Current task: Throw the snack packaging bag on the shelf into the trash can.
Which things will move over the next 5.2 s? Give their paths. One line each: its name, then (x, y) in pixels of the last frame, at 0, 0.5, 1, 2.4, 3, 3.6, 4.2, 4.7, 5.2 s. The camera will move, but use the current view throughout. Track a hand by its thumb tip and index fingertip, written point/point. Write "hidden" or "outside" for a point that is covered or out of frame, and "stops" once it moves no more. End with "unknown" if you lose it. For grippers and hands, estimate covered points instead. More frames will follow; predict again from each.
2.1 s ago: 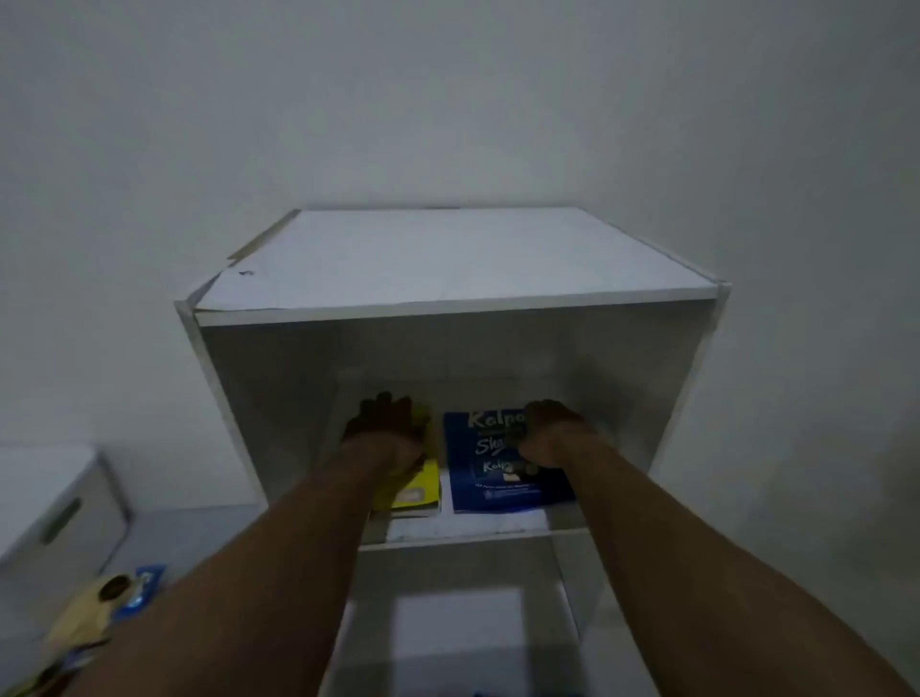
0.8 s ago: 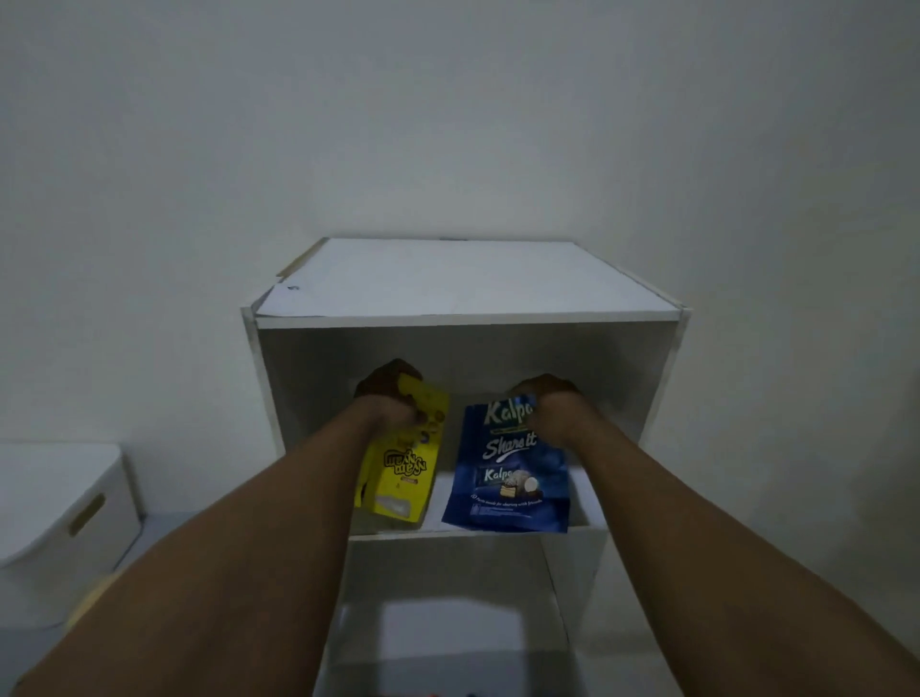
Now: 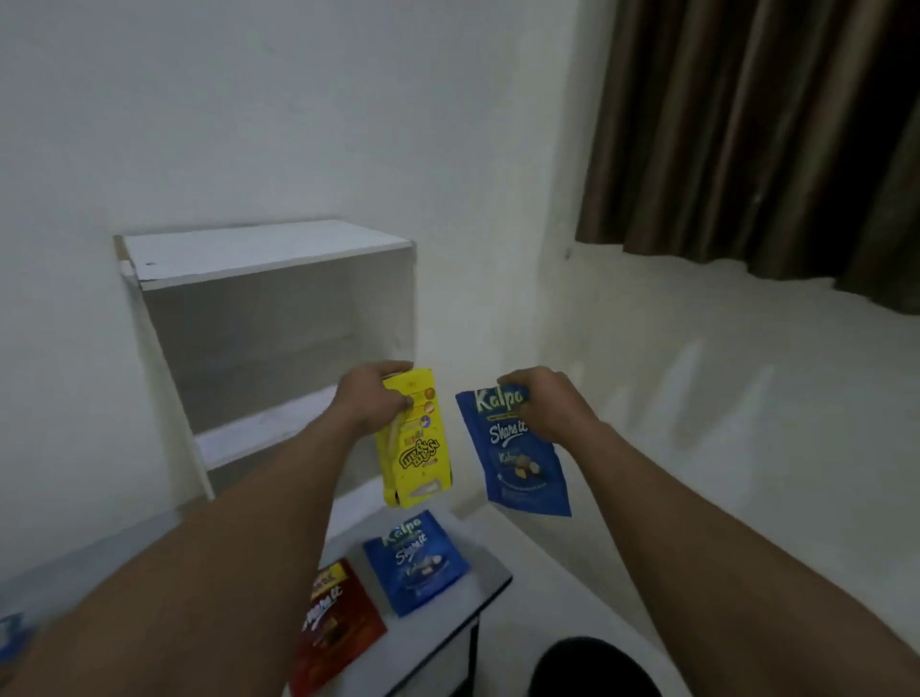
yellow snack pouch: (414, 438) (562, 521) (577, 643) outside stops
blue Kalpa snack pouch: (515, 450) (634, 574) outside outside stops
red Share It snack pouch: (331, 625) (331, 625) (331, 625) (331, 625) (331, 625) (331, 625) (340, 608) (345, 523) (469, 518)
blue Kalpa snack pouch: (415, 560) (415, 560) (415, 560) (415, 560) (415, 560) (415, 560) (418, 557) (444, 499) (575, 532)
left hand: (409, 405)/(409, 366) (566, 495)/(561, 460) (581, 617)/(576, 582) (451, 519)/(425, 511) (340, 544)/(307, 551) (340, 604)/(314, 570) (319, 576)/(313, 574) (337, 502)/(346, 474) (465, 478)/(482, 443)
right hand: (524, 406)/(503, 380) (666, 536)/(649, 507) (669, 654)/(655, 629) (525, 487)/(548, 478) (404, 518)/(415, 506) (421, 552)/(406, 520) (426, 519)/(400, 517) (448, 479)/(425, 465) (593, 514)/(568, 481)

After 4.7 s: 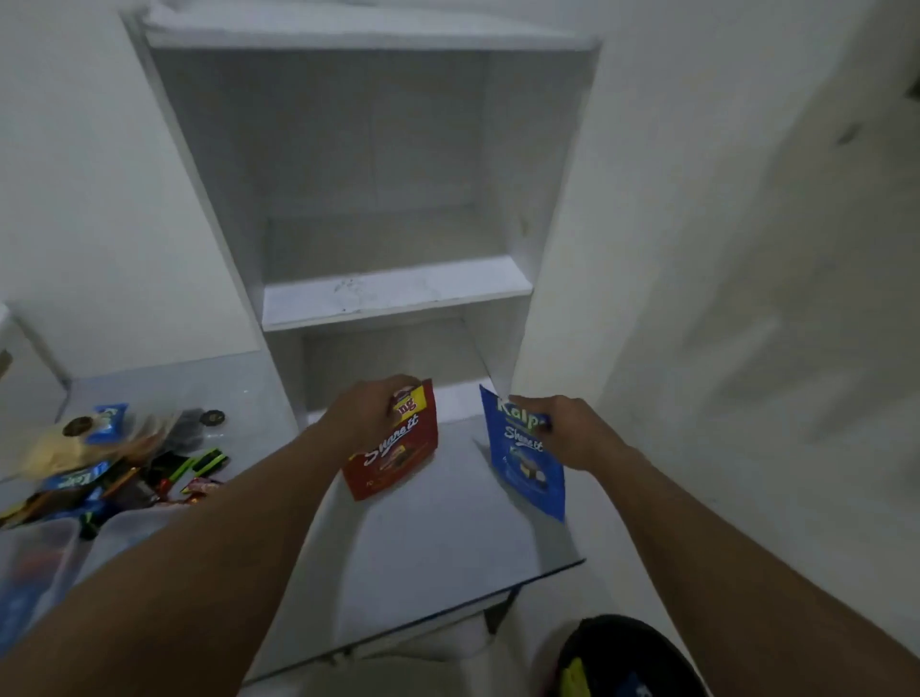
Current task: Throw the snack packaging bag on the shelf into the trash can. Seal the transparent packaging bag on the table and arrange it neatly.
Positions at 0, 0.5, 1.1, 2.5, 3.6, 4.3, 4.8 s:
red Share It snack pouch: (394, 443) (556, 527) (700, 673) hidden hidden hidden hidden
blue Kalpa snack pouch: (526, 453) (716, 600) outside outside hidden hidden hidden
left hand: (395, 410)/(414, 379) (562, 447)/(605, 408) (680, 610)/(711, 580) (617, 507)/(561, 462) outside (89, 381)/(103, 373) (113, 392)/(135, 387)
right hand: (539, 428)/(515, 399) (755, 579)/(727, 509) outside/(803, 675) (740, 520)/(758, 492) (36, 387)/(116, 364) (119, 415)/(141, 411) (138, 427)/(148, 422)

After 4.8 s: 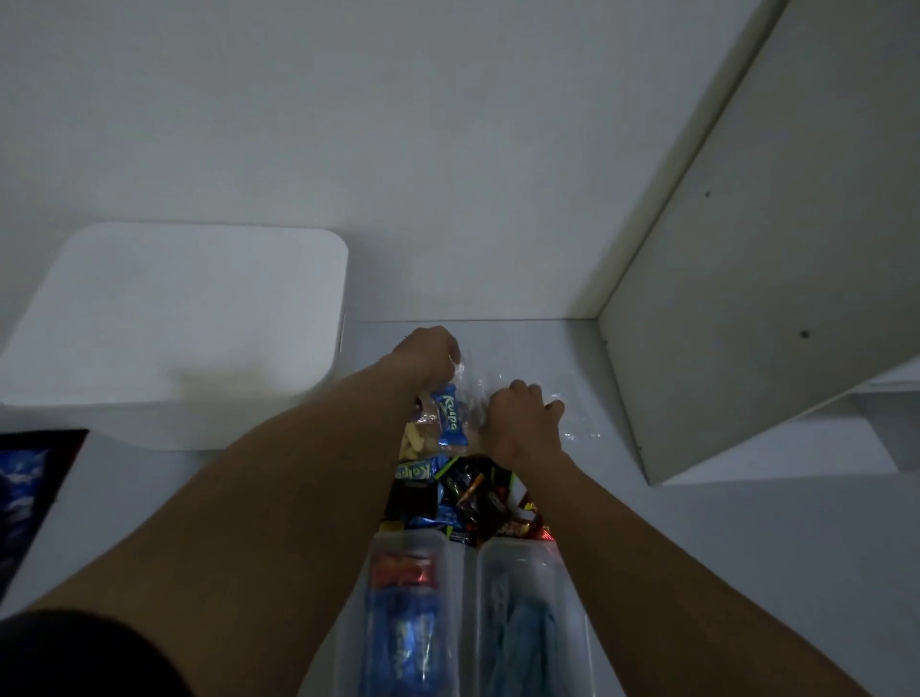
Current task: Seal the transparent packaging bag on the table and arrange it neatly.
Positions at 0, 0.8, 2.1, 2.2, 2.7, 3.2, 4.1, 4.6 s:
clear bag of pale yellow sticks: (420, 428) (416, 404) (479, 158) (472, 114) (454, 109) (472, 86) (431, 42) outside
left hand: (441, 366)/(453, 358) (416, 302)/(415, 300) outside outside outside outside outside outside
right hand: (490, 426)/(496, 418) (504, 310)/(501, 329) outside/(587, 1) outside outside outside outside outside

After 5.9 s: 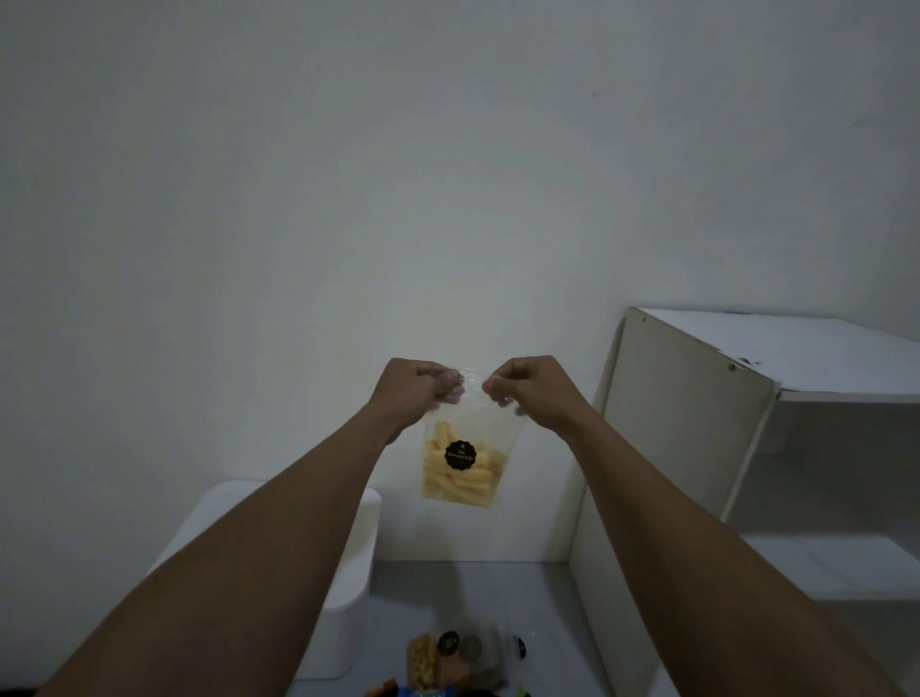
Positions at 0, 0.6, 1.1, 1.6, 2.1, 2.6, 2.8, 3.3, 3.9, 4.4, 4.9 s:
clear bag of pale yellow sticks: (464, 447) (467, 448) (451, 443) (458, 451) (452, 449) (456, 460) (451, 461) (469, 511) (446, 546) (435, 544) (431, 550)
small clear bag of brown nuts: (423, 657) (423, 657) (423, 657) (423, 657) (423, 657) (423, 657) (423, 657) (423, 657) (423, 657) (423, 657) (445, 656)
left hand: (455, 376)/(458, 380) (455, 370)/(459, 380) (443, 362)/(451, 375) (460, 381)/(454, 395) (450, 383)/(453, 387) (456, 399)/(462, 402) (456, 401)/(462, 405) (453, 473)/(451, 470) (425, 526)/(422, 535) (418, 546)/(400, 536) (451, 619)/(463, 622)
right hand: (490, 384)/(492, 392) (482, 381)/(486, 391) (488, 387)/(486, 400) (480, 395)/(478, 403) (467, 400)/(469, 405) (480, 413)/(470, 420) (471, 406)/(476, 427) (506, 475)/(491, 477) (468, 534)/(472, 540) (460, 549)/(467, 541) (481, 620)/(490, 614)

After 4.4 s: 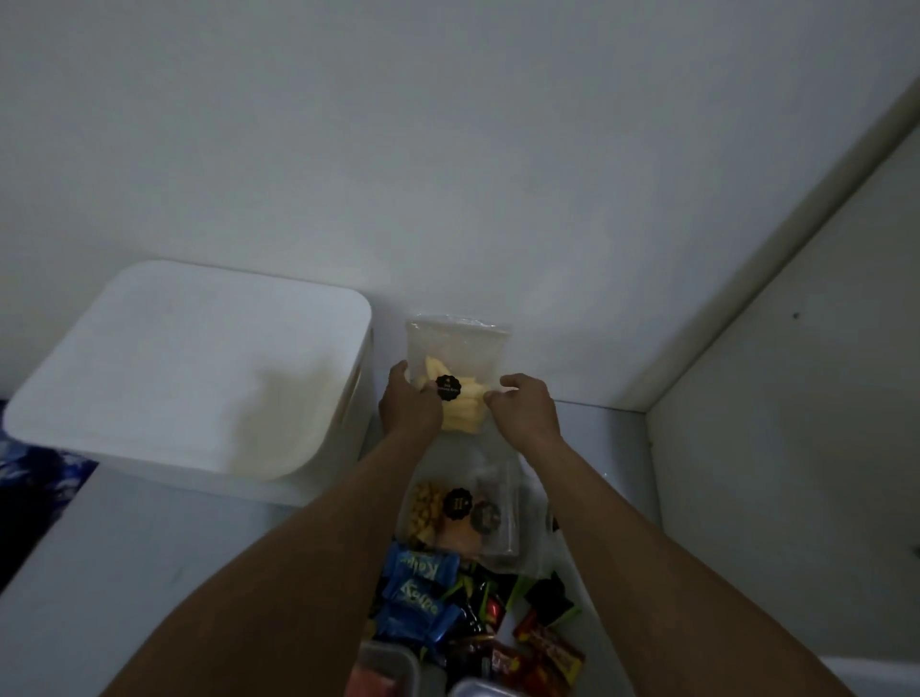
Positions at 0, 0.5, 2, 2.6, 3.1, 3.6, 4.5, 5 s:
small clear bag of brown nuts: (434, 510) (450, 516) (344, 263) (400, 202) (379, 167) (342, 151) (348, 157) (412, 226)
left hand: (428, 379)/(406, 360) (461, 482)/(477, 487) outside outside outside outside outside outside
right hand: (487, 393)/(503, 378) (502, 497)/(515, 496) outside/(531, 4) outside outside outside outside outside

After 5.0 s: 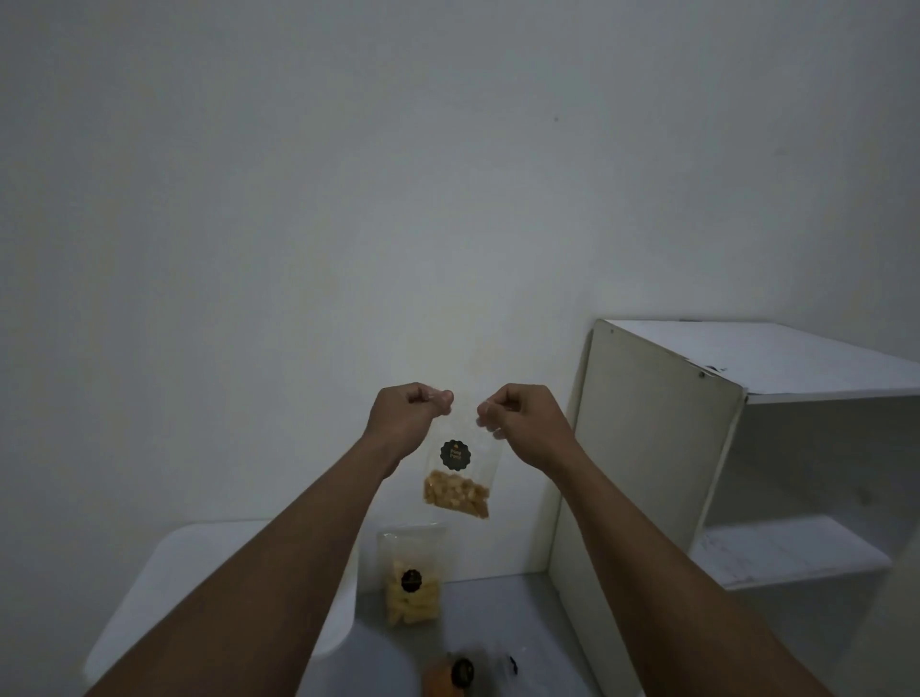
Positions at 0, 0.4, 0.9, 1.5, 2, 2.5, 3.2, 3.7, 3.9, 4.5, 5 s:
small clear bag of brown nuts: (457, 461) (461, 465) (452, 471) (454, 500) (468, 501) (487, 554) (482, 570) stops
clear bag of orange snacks: (451, 674) (451, 674) (451, 674) (451, 674) (451, 674) (451, 674) (451, 674) (463, 686) (466, 659) (469, 543) (458, 489)
left hand: (453, 392)/(446, 403) (455, 400)/(452, 413) (458, 418)/(463, 418) (454, 443)/(457, 447) (457, 456)/(448, 457) (469, 549)/(476, 552) (467, 586)/(458, 574) (457, 635)/(474, 638) (456, 616)/(460, 616) (455, 479)/(455, 481) (434, 423)/(435, 426)
right hand: (484, 406)/(484, 415) (477, 414)/(473, 423) (465, 413)/(470, 427) (472, 449)/(464, 461) (501, 483)/(488, 484) (506, 532)/(502, 536) (505, 568)/(509, 554) (496, 661)/(500, 659) (493, 641)/(498, 638) (482, 477)/(481, 487) (485, 434)/(484, 434)

